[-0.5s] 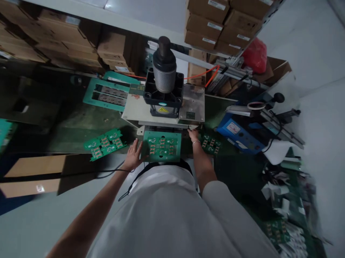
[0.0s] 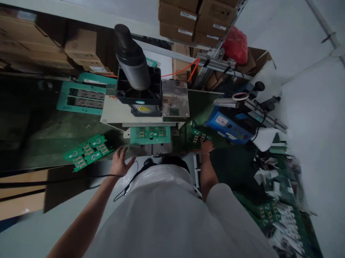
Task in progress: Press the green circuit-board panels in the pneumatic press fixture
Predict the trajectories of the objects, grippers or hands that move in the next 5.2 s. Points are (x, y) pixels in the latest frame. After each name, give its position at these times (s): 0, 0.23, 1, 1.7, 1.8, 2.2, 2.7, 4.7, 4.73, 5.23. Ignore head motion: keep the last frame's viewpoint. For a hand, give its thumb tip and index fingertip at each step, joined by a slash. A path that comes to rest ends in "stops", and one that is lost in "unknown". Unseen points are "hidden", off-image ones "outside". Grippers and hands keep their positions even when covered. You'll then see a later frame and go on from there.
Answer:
green circuit-board panel: (151, 133) (151, 133) (151, 133) (151, 133) (151, 133) (143, 153) (90, 151) (87, 152) stops
green circuit-board panel: (203, 137) (203, 137) (198, 139) (190, 147) (190, 147) (189, 147) (176, 148) (151, 141) (151, 141) hidden
left hand: (133, 157)/(127, 146) (134, 157)/(129, 146) (134, 151)/(132, 142) (145, 145)/(146, 136) (148, 145)/(149, 136) (151, 157)/(156, 141) (112, 156)/(108, 138) (132, 162)/(125, 148) (132, 161)/(125, 148) (135, 156)/(131, 142)
right hand: (202, 140)/(204, 142) (201, 139)/(203, 142) (194, 144)/(197, 147) (186, 150)/(189, 153) (186, 150)/(188, 154) (185, 150)/(188, 153) (173, 150)/(177, 152) unknown

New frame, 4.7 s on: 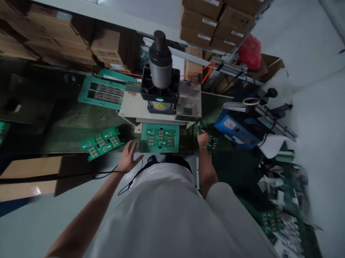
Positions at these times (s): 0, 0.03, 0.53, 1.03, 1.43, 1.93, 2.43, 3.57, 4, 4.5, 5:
green circuit-board panel: (161, 137) (161, 137) hidden hidden hidden hidden (162, 143) (102, 142) stops
green circuit-board panel: (209, 141) (209, 141) (209, 141) (209, 141) (207, 140) (201, 143) (198, 146) (162, 143) (162, 144) (162, 143) (161, 141)
left hand: (142, 155)/(136, 141) (142, 154)/(137, 141) (145, 149)/(142, 136) (144, 151)/(142, 139) (148, 148)/(147, 137) (154, 143)/(154, 134) (159, 152)/(164, 137) (134, 149)/(134, 133) (149, 151)/(152, 137) (148, 152)/(149, 137) (148, 152)/(138, 135)

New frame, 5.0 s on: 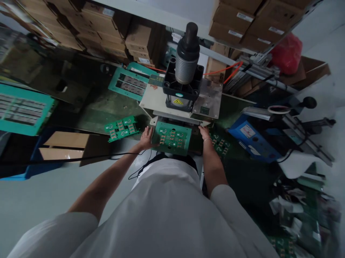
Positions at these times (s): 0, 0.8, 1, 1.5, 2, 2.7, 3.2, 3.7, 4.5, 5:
green circuit-board panel: (172, 136) hidden hidden hidden hidden (173, 137) (166, 134) (125, 126) (120, 127) (120, 127)
green circuit-board panel: (220, 145) (220, 145) (220, 145) (220, 145) (214, 144) (203, 150) (196, 145) (165, 140) (165, 138) (172, 132)
left hand: (159, 144)/(152, 127) (160, 148)/(153, 129) (160, 149)/(152, 129) (158, 146)/(152, 128) (163, 135)/(164, 126) (170, 145)/(177, 133) (161, 144)/(167, 126) (129, 134)/(125, 120) (158, 144)/(162, 131) (159, 144)/(153, 128)

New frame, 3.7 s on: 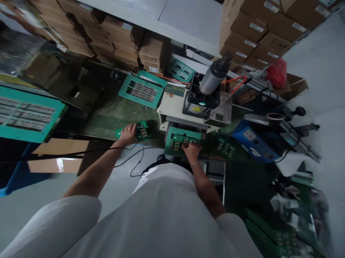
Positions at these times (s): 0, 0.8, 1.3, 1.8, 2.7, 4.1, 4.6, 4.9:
green circuit-board panel: (185, 143) (189, 141) (198, 134) (198, 134) hidden (180, 139) (174, 141) (157, 139)
left hand: (143, 139)/(138, 124) (170, 148)/(174, 135) (171, 148)/(164, 133) (168, 145)/(164, 138) (167, 142)/(167, 139) (176, 145)/(184, 136) (185, 143)/(185, 141) unknown
right hand: (184, 144)/(188, 146) (189, 147)/(194, 138) unknown

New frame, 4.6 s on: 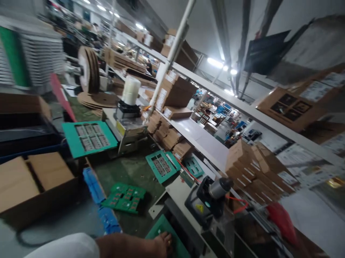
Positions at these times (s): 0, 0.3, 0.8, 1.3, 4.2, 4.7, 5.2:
green circuit-board panel: (165, 242) (151, 223) (132, 198) stops

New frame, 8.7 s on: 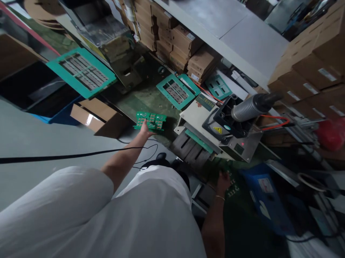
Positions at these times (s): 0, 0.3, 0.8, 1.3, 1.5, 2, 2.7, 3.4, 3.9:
green circuit-board panel: hidden hidden hidden hidden (201, 143) (191, 153) (154, 121) (151, 120) (151, 120)
green circuit-board panel: (230, 183) (230, 183) (230, 183) (230, 183) (232, 180) (225, 180) (199, 160) (191, 153) (190, 153)
left hand: (150, 118)/(155, 121) (162, 133)/(158, 138) (178, 159)/(170, 157) (187, 165)/(180, 161) (188, 158)/(188, 153) (183, 161)/(197, 151) (157, 131)/(160, 119) (177, 155)/(187, 143) (176, 152)/(184, 141)
right hand: (222, 169)/(223, 171) (225, 178)/(221, 175) (230, 181)/(230, 185) unknown

